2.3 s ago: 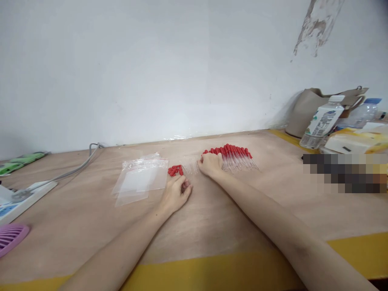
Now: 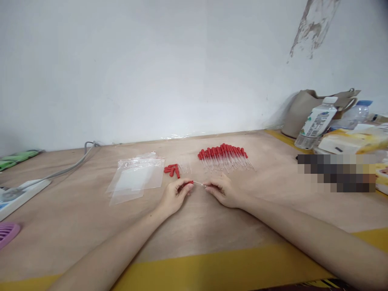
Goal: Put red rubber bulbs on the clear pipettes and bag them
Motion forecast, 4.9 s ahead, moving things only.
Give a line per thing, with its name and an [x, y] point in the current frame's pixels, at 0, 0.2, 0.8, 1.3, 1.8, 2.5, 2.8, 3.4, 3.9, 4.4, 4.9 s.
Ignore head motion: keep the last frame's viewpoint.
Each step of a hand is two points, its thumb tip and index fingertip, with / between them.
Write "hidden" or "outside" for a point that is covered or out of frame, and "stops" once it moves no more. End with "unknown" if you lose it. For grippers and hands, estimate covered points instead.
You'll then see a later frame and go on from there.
red rubber bulb: [189, 184] [191, 188] [191, 187] [190, 190] [190, 189] [209, 151] hidden hidden hidden hidden hidden
clear pipette: [204, 186] [206, 187] [206, 184] [206, 187] [205, 187] [212, 163] hidden hidden hidden hidden hidden
clear pipette: hidden hidden hidden hidden hidden hidden hidden [190, 169] [210, 178] stops
left hand: [192, 185]/[195, 185] [194, 189]/[197, 190] [195, 190]/[196, 186] [196, 193]/[197, 190] [195, 191]/[197, 189] [189, 186]/[190, 184] [188, 185]/[188, 185] [181, 176]/[177, 169] [180, 176]/[179, 175] [174, 177]/[182, 174] [181, 177]/[183, 178]
right hand: [208, 188]/[203, 188] [209, 188]/[205, 190] [210, 185]/[206, 185] [207, 187]/[206, 190] [204, 187]/[205, 192] [208, 155]/[210, 161] [201, 157]/[204, 159] [191, 167]/[194, 166] [215, 180]/[215, 183] [217, 180]/[208, 176] [216, 181]/[212, 181]

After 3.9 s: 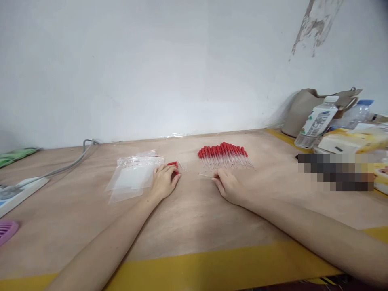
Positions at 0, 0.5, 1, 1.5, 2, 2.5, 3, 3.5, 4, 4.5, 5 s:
red rubber bulb: [177, 171] [178, 175] [181, 175] [191, 182] [192, 187] [191, 184] [191, 188] [191, 187] [209, 147] [210, 147] hidden
clear pipette: [210, 176] [211, 175] [211, 177] [206, 183] [207, 186] [206, 184] [206, 186] [205, 186] [214, 159] [211, 159] hidden
left hand: [179, 174]/[179, 174] [174, 175]/[181, 173] [181, 176]/[183, 176] [191, 183]/[193, 184] [194, 188]/[197, 189] [195, 188]/[196, 185] [195, 191]/[197, 189] [195, 189]/[197, 188] [175, 172]/[173, 170] [173, 172]/[169, 172] [174, 176]/[175, 174]
right hand: [215, 179]/[215, 182] [216, 179]/[208, 174] [215, 179]/[212, 180] [211, 185]/[208, 186] [210, 187]/[206, 189] [211, 185]/[207, 184] [210, 186]/[207, 188] [207, 186]/[207, 190] [216, 157]/[217, 162] [208, 155]/[213, 156] [185, 164]/[187, 162]

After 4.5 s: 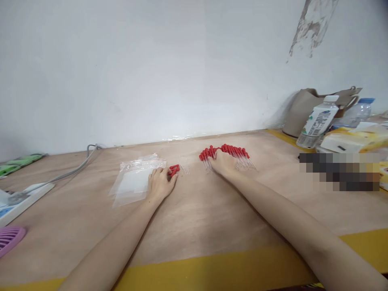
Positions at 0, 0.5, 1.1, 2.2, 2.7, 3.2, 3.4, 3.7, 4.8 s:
red rubber bulb: [172, 173] [177, 178] [188, 181] [195, 190] [195, 190] [194, 192] [194, 193] [194, 193] [213, 150]
clear pipette: hidden [186, 167] [213, 172] [209, 188] [209, 187] [208, 190] [207, 190] [207, 192] [215, 162]
left hand: [176, 175]/[172, 175] [177, 179]/[178, 177] [192, 184]/[192, 182] [197, 190]/[199, 192] [197, 191]/[200, 193] [199, 194]/[202, 194] [199, 194]/[202, 193] [200, 194]/[203, 193] [174, 174]/[175, 170]
right hand: [210, 157]/[215, 158] [187, 166]/[190, 165] [213, 174]/[210, 174] [212, 190]/[207, 191] [212, 188]/[208, 189] [211, 189]/[208, 191] [208, 190]/[208, 195] [206, 190]/[208, 198] [211, 154]/[215, 157]

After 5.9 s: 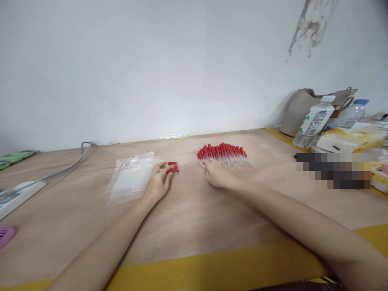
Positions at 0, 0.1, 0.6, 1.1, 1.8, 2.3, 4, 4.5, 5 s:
red rubber bulb: [173, 171] [179, 174] [192, 184] [192, 187] [192, 190] [191, 192] hidden hidden hidden
clear pipette: [203, 165] [210, 169] [208, 183] [206, 187] [206, 189] [205, 192] hidden hidden hidden
red rubber bulb: hidden [174, 170] [174, 170] [174, 170] [174, 170] [174, 170] [170, 171] [179, 176] [187, 181]
clear pipette: hidden hidden hidden hidden hidden hidden [180, 167] [200, 169] [203, 179]
left hand: [171, 173]/[174, 168] [178, 177]/[181, 174] [194, 186]/[192, 186] [194, 188]/[196, 189] [197, 192]/[198, 192] [197, 195]/[198, 194] [169, 173]/[173, 168] [181, 178]/[181, 173] [189, 183]/[192, 182]
right hand: [206, 170]/[203, 169] [211, 172]/[208, 173] [212, 185]/[208, 186] [209, 188]/[205, 192] [210, 189]/[207, 193] [205, 192]/[206, 197] [181, 162]/[184, 161] [205, 171]/[203, 171] [211, 181]/[203, 179]

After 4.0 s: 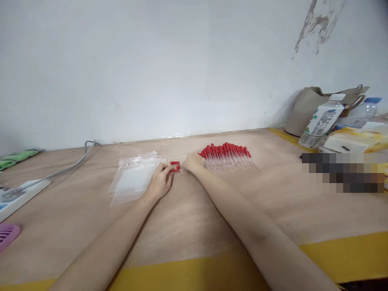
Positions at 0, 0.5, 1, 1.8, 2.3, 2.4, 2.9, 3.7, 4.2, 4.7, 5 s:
red rubber bulb: [173, 171] [182, 176] [190, 181] [197, 190] [193, 186] [193, 188] [194, 190] [203, 153] hidden hidden hidden
clear pipette: [183, 167] [203, 169] [207, 180] [209, 186] [208, 184] [209, 184] [207, 187] [204, 164] hidden hidden hidden
red rubber bulb: [178, 166] [178, 166] [178, 166] [178, 166] [178, 166] [178, 166] [178, 166] hidden hidden [176, 171] [183, 174]
clear pipette: hidden hidden hidden hidden hidden hidden hidden hidden [182, 169] [193, 178] [205, 183]
left hand: [172, 173]/[176, 168] [184, 178]/[184, 173] [193, 184]/[195, 182] [198, 191]/[201, 193] [197, 189]/[198, 186] [198, 191]/[199, 187] [199, 193]/[200, 189] [181, 175]/[181, 166] [179, 175]/[181, 171] [176, 172]/[177, 168] [183, 175]/[186, 173]
right hand: [183, 162]/[187, 161] [209, 171]/[206, 171] [215, 182]/[207, 180] [215, 186]/[207, 186] [214, 184]/[209, 186] [213, 185]/[209, 187] [209, 187]/[207, 190] [202, 159]/[205, 162] [183, 166]/[187, 167] [202, 183]/[203, 184] [208, 187]/[212, 183]

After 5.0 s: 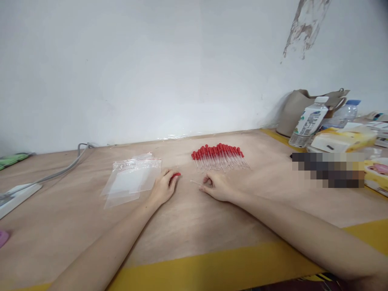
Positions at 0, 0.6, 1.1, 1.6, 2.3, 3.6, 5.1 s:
red rubber bulb: [177, 175] [184, 181] [186, 185] [185, 185] [185, 188] [200, 154] hidden
clear pipette: [199, 184] [200, 181] [200, 185] [201, 183] [199, 187] [201, 165] hidden
red rubber bulb: [169, 164] [169, 164] [169, 164] [169, 164] [169, 164] [168, 174] [186, 179]
left hand: [177, 176]/[181, 174] [188, 184]/[188, 181] [189, 188]/[191, 188] [190, 187]/[190, 185] [191, 191]/[192, 189] [171, 175]/[172, 175] [186, 181]/[190, 179]
right hand: [202, 187]/[206, 183] [203, 182]/[202, 183] [202, 185]/[199, 188] [203, 184]/[201, 184] [201, 187]/[201, 190] [197, 158]/[202, 162] [211, 179]/[204, 179]

